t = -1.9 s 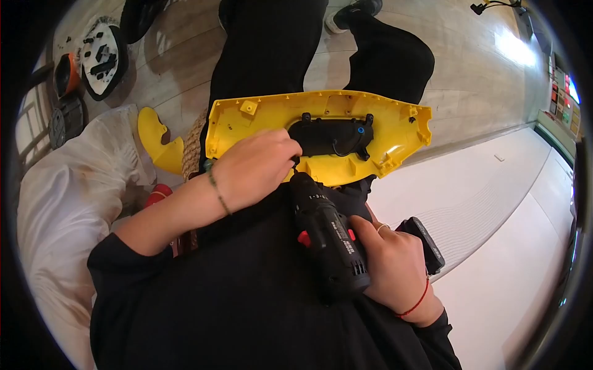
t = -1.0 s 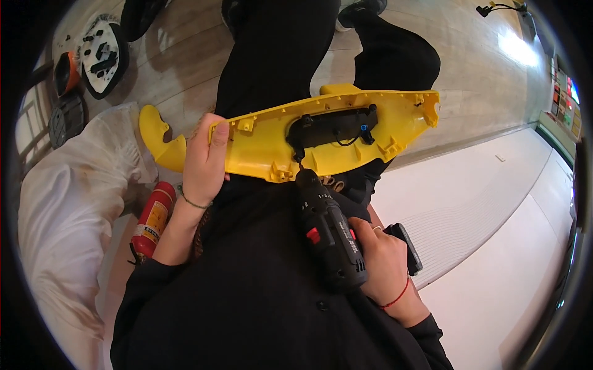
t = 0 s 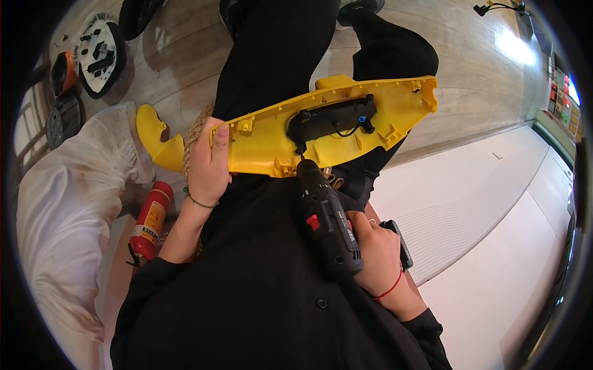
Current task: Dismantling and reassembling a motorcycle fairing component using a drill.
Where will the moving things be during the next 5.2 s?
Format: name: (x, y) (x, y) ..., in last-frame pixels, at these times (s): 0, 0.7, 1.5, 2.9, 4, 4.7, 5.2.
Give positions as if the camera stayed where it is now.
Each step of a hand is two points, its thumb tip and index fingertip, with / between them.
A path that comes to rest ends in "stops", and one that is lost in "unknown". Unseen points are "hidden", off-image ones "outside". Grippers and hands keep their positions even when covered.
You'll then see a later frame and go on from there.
yellow fairing panel with black instrument unit: (324, 125) (325, 121) (308, 104) (212, 211) (321, 116) (323, 114) (321, 125)
black cordless drill: (332, 223) (363, 241) (402, 143) (367, 95) hidden hidden hidden
left hand: (220, 123)/(231, 138) (219, 109)/(229, 127) (217, 62)/(219, 81) (123, 119)/(139, 119) (217, 88)/(216, 104) (222, 89)/(227, 102) (231, 96)/(224, 119)
right hand: (345, 237)/(348, 218) (384, 249)/(380, 220) (398, 154)/(399, 150) (361, 106)/(376, 103) (407, 110)/(408, 106) (447, 150)/(444, 145) (363, 83)/(367, 69)

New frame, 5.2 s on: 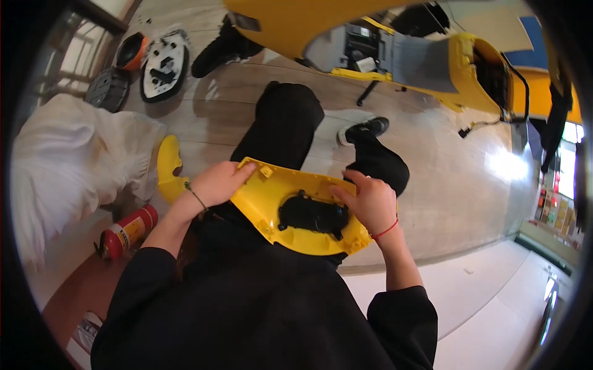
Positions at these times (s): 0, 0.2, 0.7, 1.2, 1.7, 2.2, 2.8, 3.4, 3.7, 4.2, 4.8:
yellow fairing panel with black instrument unit: (306, 210) (306, 213) (308, 220) (313, 224) (309, 214) (303, 204) (319, 201) stops
curved black trim strip: (162, 75) (162, 75) (162, 75) (160, 78) (161, 64) (283, 151) (337, 262) (341, 246) (339, 246) (364, 235) (365, 248)
left hand: (254, 165)/(240, 180) (256, 179)/(237, 196) (174, 94)/(175, 96) (176, 88)/(175, 87) (161, 99)/(159, 96) (222, 210)/(226, 197) (267, 270)/(278, 268) (282, 263)/(293, 249) (263, 254)/(297, 240) (295, 219)/(322, 211) (300, 278)/(303, 259)
right hand: (342, 185)/(349, 176) (339, 189)/(351, 188) (347, 189)/(351, 184) (355, 195)/(355, 185) (349, 189)/(353, 183) (337, 180)/(343, 178) (328, 268)/(325, 264) (318, 257)/(313, 246) (323, 248)/(312, 247) (332, 277)/(346, 266) (330, 253)/(335, 246)

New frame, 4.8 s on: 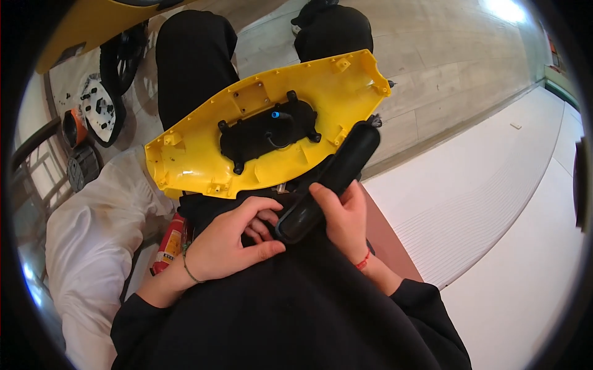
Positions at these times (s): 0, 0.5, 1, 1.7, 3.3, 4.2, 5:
curved black trim strip: (332, 180) (286, 212) (287, 192) (293, 184) (296, 178) (290, 181) (283, 190)
left hand: (280, 243)/(278, 215) (240, 222)/(251, 215) (222, 195)/(233, 190) (233, 194)/(240, 185) (241, 192)/(242, 183) (229, 185)/(232, 181) (219, 187)/(223, 176)
right hand: (314, 187)/(319, 174) (303, 193)/(303, 193) (305, 169)/(304, 174) (306, 168)/(308, 164) (357, 118)/(357, 149) (340, 129)/(334, 146) (342, 148)/(336, 168)

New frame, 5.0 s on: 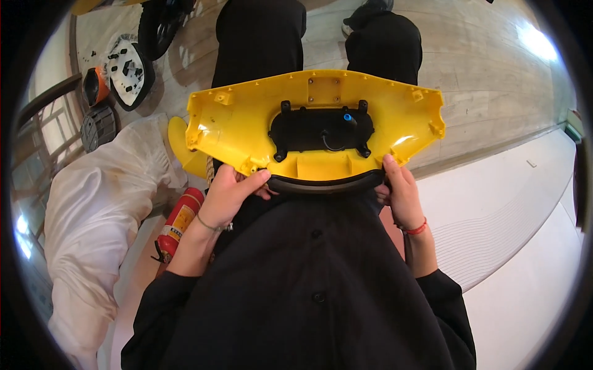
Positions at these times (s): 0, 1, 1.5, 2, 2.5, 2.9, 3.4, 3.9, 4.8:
yellow fairing panel with black instrument unit: (321, 126) (323, 112) (324, 112) (333, 113) (332, 113) (328, 112) stops
curved black trim strip: (326, 186) (326, 172) (318, 173) (324, 172) (321, 174) (358, 168) stops
small black screw: hidden hidden hidden hidden hidden (400, 167) (397, 154) (390, 156) (382, 159)
left hand: (265, 173)/(268, 162) (260, 156)/(264, 138) (250, 157)/(253, 136) (247, 155)/(249, 136) (224, 182)/(216, 170) (336, 187)/(356, 163) (328, 178)/(337, 170) (328, 176)/(330, 173) (330, 176)/(333, 174)
right hand: (391, 156)/(380, 174) (398, 146)/(384, 164) (391, 179)/(386, 168) (391, 176)/(379, 173) (406, 183)/(397, 171) (405, 172)/(401, 162) (402, 162)/(398, 154) (394, 164)/(393, 157) (388, 165)/(387, 158)

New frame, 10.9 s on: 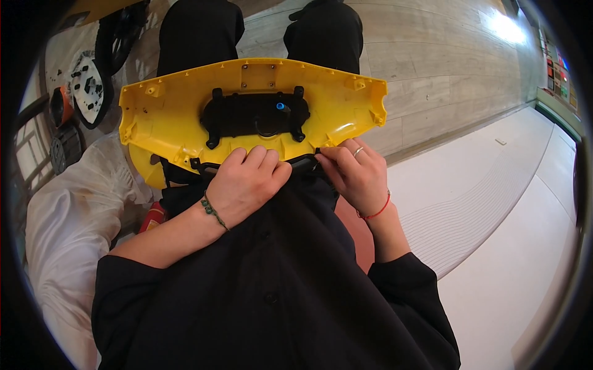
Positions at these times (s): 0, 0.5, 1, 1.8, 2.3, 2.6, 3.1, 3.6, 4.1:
yellow fairing panel with black instrument unit: (255, 113) (254, 113) (253, 113) (255, 113) (255, 113) (250, 115) (224, 115) (211, 118) (211, 117)
curved black trim strip: (299, 165) (299, 165) (298, 165) (302, 166) (306, 166) (303, 168) (223, 182) (231, 181) (229, 181)
small black screw: hidden hidden hidden hidden (359, 155) (324, 146) (221, 152) (204, 160) (205, 169)
right hand: (327, 157)/(326, 149) (327, 158)/(329, 153) (322, 156)/(329, 151) (337, 161)/(342, 152) (371, 152)/(355, 145) (328, 151)/(314, 141) (226, 157)/(225, 145) (218, 163)/(211, 153) (217, 169)/(212, 159)

